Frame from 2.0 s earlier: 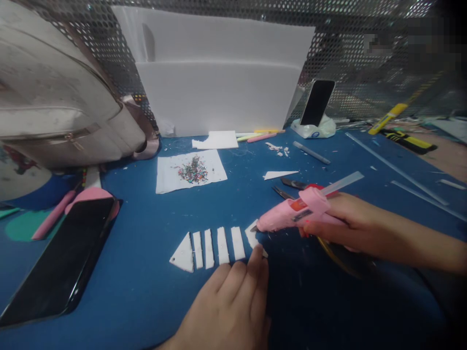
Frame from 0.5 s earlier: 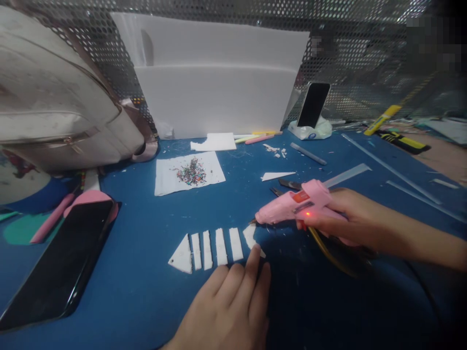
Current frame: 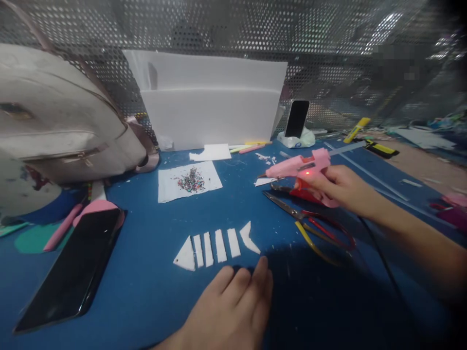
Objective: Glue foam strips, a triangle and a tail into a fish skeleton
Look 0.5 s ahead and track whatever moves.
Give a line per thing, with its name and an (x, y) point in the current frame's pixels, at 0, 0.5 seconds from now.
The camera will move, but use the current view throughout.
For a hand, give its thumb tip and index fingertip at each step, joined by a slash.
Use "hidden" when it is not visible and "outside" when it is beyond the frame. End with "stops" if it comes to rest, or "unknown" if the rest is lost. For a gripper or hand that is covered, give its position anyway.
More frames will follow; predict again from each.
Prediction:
pink hot glue gun: (303, 167) (319, 162)
right hand: (301, 174)/(321, 198) (316, 171)/(322, 181)

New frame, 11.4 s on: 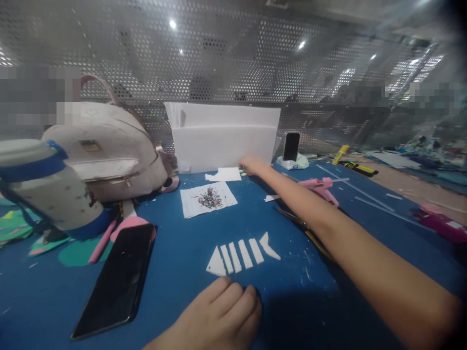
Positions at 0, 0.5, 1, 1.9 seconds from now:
right hand: (242, 172)/(241, 168) (246, 174)/(244, 168) (243, 167)/(242, 162) (247, 185)/(250, 196)

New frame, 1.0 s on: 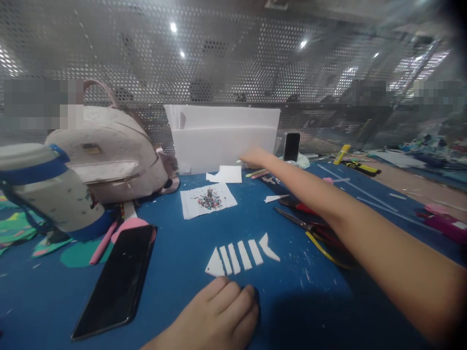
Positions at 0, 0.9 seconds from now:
right hand: (243, 168)/(242, 163) (246, 186)/(249, 197)

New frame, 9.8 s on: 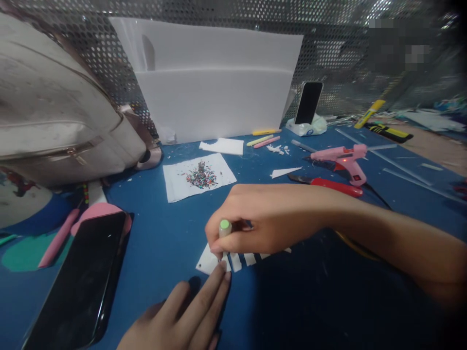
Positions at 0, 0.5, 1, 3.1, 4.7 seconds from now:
white marker with green end: (225, 236) (224, 235) (226, 209) (231, 224) (231, 228)
right hand: (215, 250)/(229, 260) (212, 254)/(228, 259) (232, 232)/(223, 237) (228, 246)/(228, 245) (230, 251)/(231, 248)

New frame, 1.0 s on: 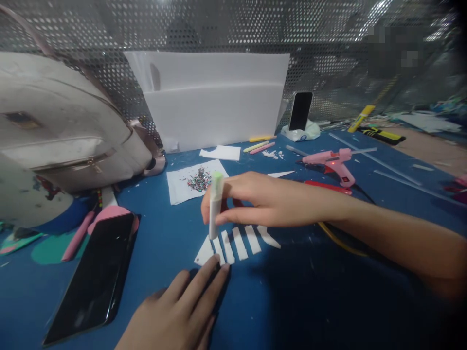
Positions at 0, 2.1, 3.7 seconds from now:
white marker with green end: (215, 205) (225, 221) (224, 225)
right hand: (219, 222)/(212, 227) (222, 240)/(222, 240) (223, 244)/(225, 242)

